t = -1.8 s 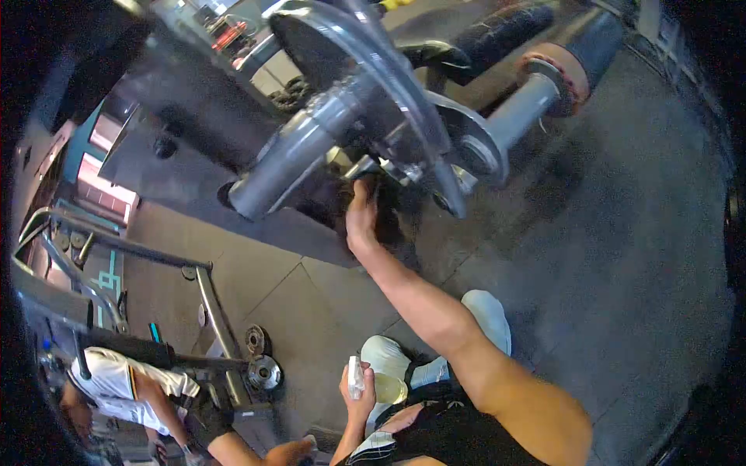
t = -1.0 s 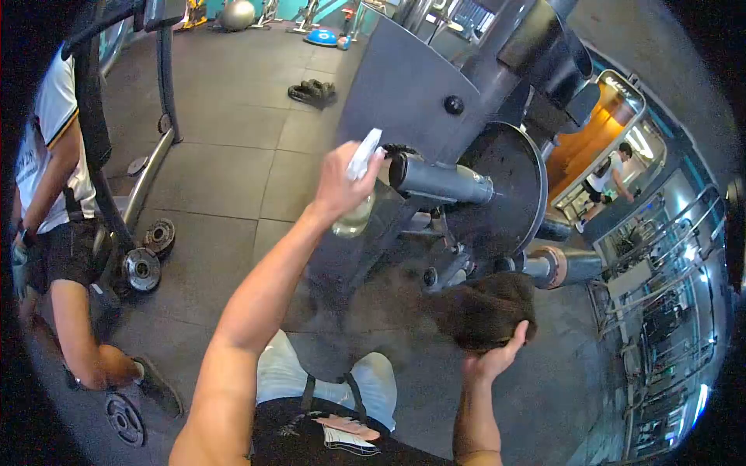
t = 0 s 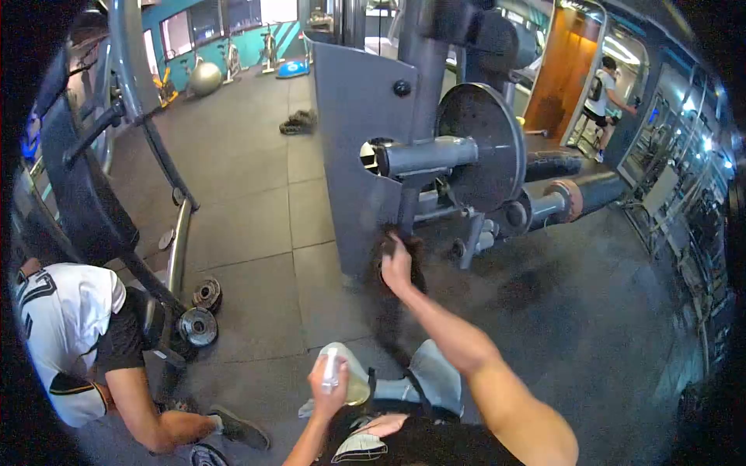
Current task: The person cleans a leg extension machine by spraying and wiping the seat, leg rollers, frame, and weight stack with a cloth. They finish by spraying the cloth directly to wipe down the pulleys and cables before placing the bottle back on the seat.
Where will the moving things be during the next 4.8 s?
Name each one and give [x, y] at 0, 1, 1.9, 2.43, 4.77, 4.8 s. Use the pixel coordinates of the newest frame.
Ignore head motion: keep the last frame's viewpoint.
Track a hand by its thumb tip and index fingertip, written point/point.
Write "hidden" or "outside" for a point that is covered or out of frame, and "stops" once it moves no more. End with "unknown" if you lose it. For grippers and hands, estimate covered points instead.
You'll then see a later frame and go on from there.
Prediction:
clear spray bottle with white trigger: [346, 381] [634, 198] hidden hidden hidden hidden
dark brown cloth: [394, 259] [592, 35] hidden outside hidden hidden
left hand: [346, 365]/[344, 363] [605, 163]/[595, 169] unknown
right hand: [385, 249]/[393, 233] [627, 43]/[593, 27] unknown

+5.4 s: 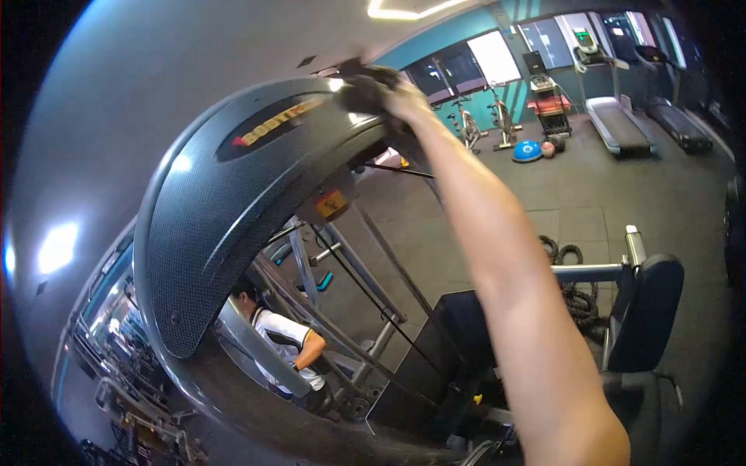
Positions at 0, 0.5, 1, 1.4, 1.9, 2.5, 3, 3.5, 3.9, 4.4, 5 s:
clear spray bottle with white trigger: hidden hidden hidden hidden outside outside outside outside outside [494, 386] [490, 292]
dark brown cloth: hidden [178, 246] [338, 81] [193, 306] [182, 322] [211, 360] outside [293, 427] [491, 394] [575, 437] [606, 402]

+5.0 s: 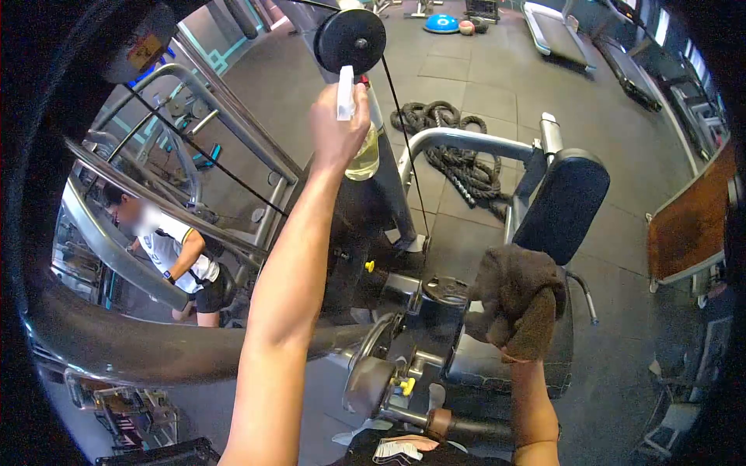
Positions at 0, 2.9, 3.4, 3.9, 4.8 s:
dark brown cloth: [516, 298] hidden hidden [458, 153] [349, 59]

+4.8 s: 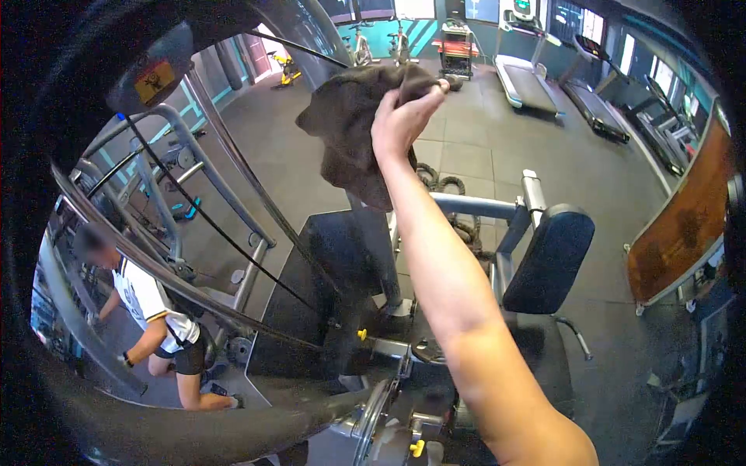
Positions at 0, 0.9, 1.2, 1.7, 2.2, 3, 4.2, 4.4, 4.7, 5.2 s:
dark brown cloth: [361, 126] [368, 127] [360, 126] [376, 130] [348, 142] [382, 103] [212, 85] [216, 72] [229, 81] [281, 175]
right hand: [395, 90]/[431, 89] [306, 132]/[349, 76] [325, 101]/[384, 77] [305, 98]/[350, 59] [311, 69]/[355, 59] [360, 27]/[359, 53] [130, 108]/[132, 70] [123, 80]/[139, 37] [125, 106]/[126, 61] [275, 202]/[269, 186]

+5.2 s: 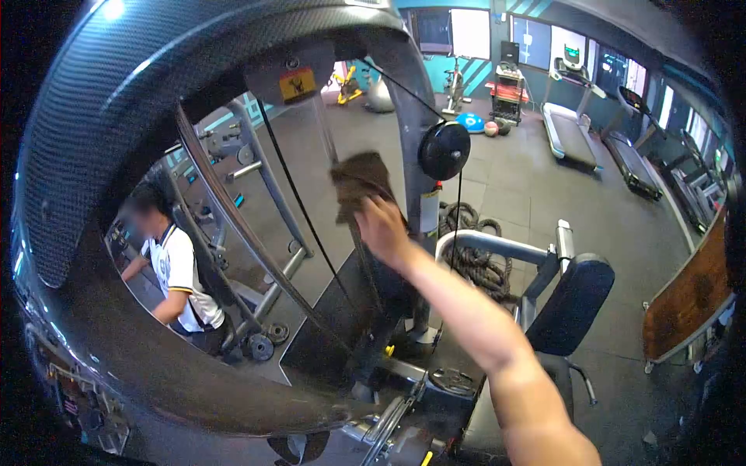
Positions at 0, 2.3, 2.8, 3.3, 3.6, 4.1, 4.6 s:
dark brown cloth: [365, 189] hidden hidden hidden [405, 236] [435, 358] [577, 436]

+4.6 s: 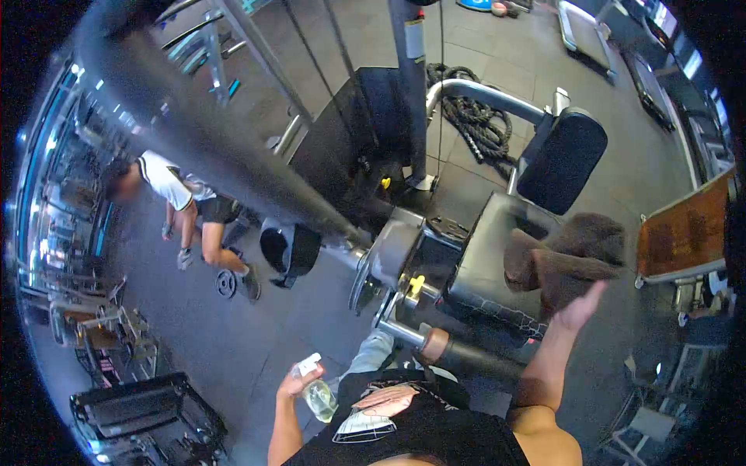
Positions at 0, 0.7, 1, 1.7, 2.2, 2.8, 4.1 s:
clear spray bottle with white trigger: [317, 390] [225, 339] [229, 264] [242, 204] [247, 197] [260, 183] [244, 209]
dark brown cloth: [565, 259] [323, 339] [301, 336] [272, 218] [334, 200] [331, 190] [349, 120]
left hand: [320, 369]/[319, 369] [226, 322]/[227, 323] [238, 246]/[237, 246] [260, 185]/[257, 184] [268, 186]/[270, 184] [284, 170]/[289, 167] [244, 212]/[243, 212]
right hand: [592, 272]/[590, 247] [350, 332]/[349, 309] [307, 337]/[309, 320] [286, 217]/[289, 204] [356, 185]/[357, 185] [339, 179]/[335, 180] [336, 119]/[350, 125]

